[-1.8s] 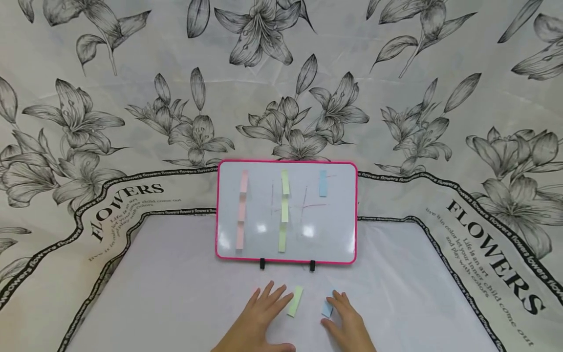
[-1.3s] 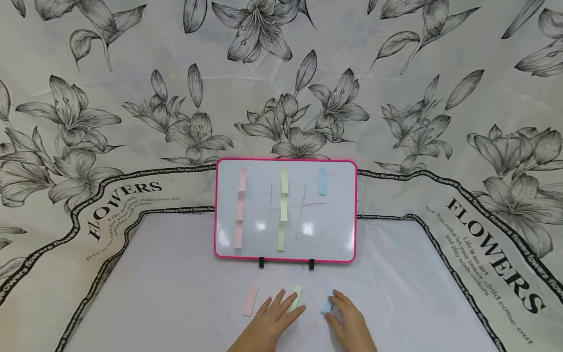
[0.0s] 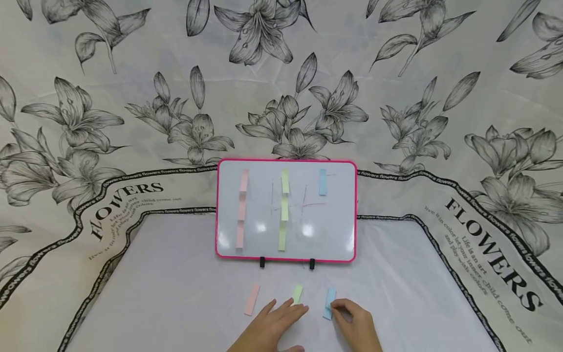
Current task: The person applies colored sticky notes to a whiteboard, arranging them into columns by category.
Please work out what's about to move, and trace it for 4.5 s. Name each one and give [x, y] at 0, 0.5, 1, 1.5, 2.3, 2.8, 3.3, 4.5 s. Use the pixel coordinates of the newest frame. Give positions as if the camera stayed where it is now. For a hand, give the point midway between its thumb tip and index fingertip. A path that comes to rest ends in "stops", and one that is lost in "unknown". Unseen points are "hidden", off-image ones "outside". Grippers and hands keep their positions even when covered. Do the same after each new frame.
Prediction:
left hand: [315, 325] [325, 321] [336, 331] [333, 331] [335, 321] [336, 320] [332, 312] [333, 304]
right hand: [340, 306] [340, 303] [341, 292] [342, 294] [342, 291] [341, 298] [340, 295] [341, 291]

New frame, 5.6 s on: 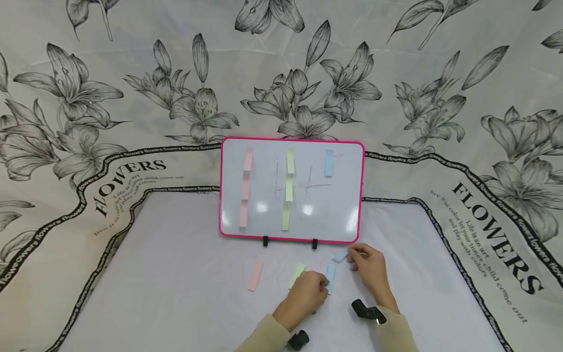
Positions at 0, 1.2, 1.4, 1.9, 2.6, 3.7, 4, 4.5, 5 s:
blue sticky note: [342, 256] [327, 262] [320, 264] [317, 274] [317, 266] [325, 209] [326, 199] [327, 195] [327, 193]
left hand: [335, 286] [315, 265] [318, 263] [317, 259] [320, 252] [336, 195] [336, 184] stops
right hand: [357, 248] [341, 261] [337, 265] [336, 271] [329, 273] [333, 218] [333, 208] [335, 204] [335, 203]

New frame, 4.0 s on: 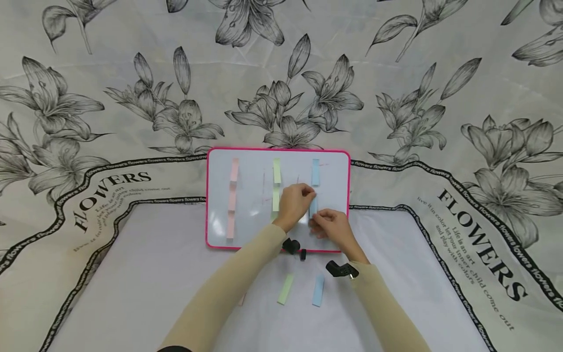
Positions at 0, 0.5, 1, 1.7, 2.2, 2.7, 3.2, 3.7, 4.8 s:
left hand: [323, 192] [325, 189] [325, 189] [321, 189] [325, 205] [322, 210] [322, 212] [316, 212] [321, 214]

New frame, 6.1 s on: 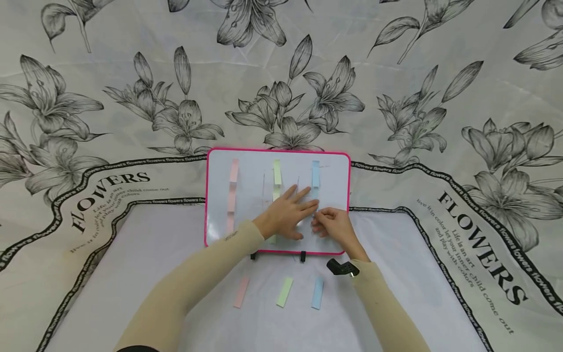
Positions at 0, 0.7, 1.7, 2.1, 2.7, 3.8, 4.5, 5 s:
left hand: [320, 221] [324, 252] [272, 289] [259, 294] unknown
right hand: [323, 214] [334, 246] [332, 289] [325, 291] [326, 295] [329, 298] [327, 296] [329, 290]

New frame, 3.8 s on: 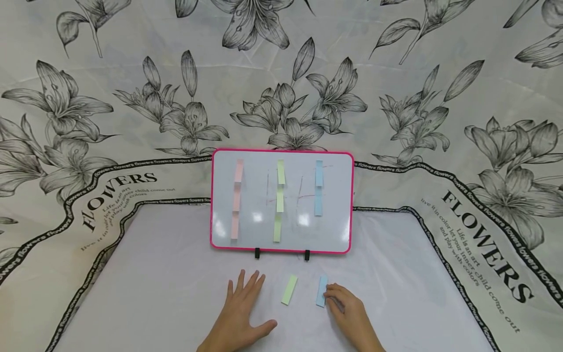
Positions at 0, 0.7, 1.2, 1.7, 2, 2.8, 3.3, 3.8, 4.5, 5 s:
blue sticky note: [322, 290] [322, 290] [322, 288] [325, 285] [327, 282] [328, 282] [328, 282] [332, 274] [349, 259] [341, 261]
left hand: [279, 297] [281, 297] [292, 299] [330, 307] [343, 310] [342, 306] [334, 304] [333, 307] [333, 308] [304, 292]
right hand: [333, 297] [331, 295] [333, 289] [338, 280] [341, 276] [343, 277] [341, 277] [346, 266] [363, 254] [352, 262]

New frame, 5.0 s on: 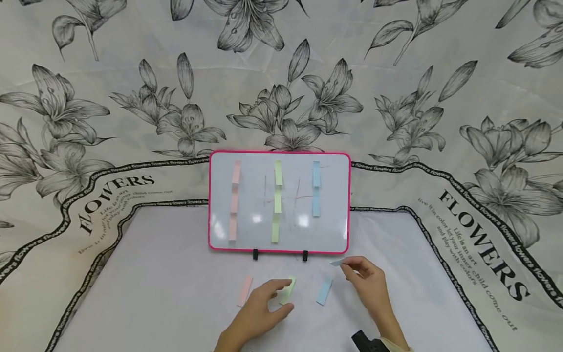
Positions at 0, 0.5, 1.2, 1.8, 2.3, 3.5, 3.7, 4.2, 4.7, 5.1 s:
blue sticky note: [339, 261] [312, 274] [302, 283] [295, 281] [290, 282] [316, 238] [315, 234] stops
left hand: [302, 292] [287, 284] [305, 275] [297, 270] [291, 266] [324, 227] [323, 224] stops
right hand: [349, 262] [326, 274] [314, 286] [323, 278] [325, 268] [323, 244] [322, 240] stops

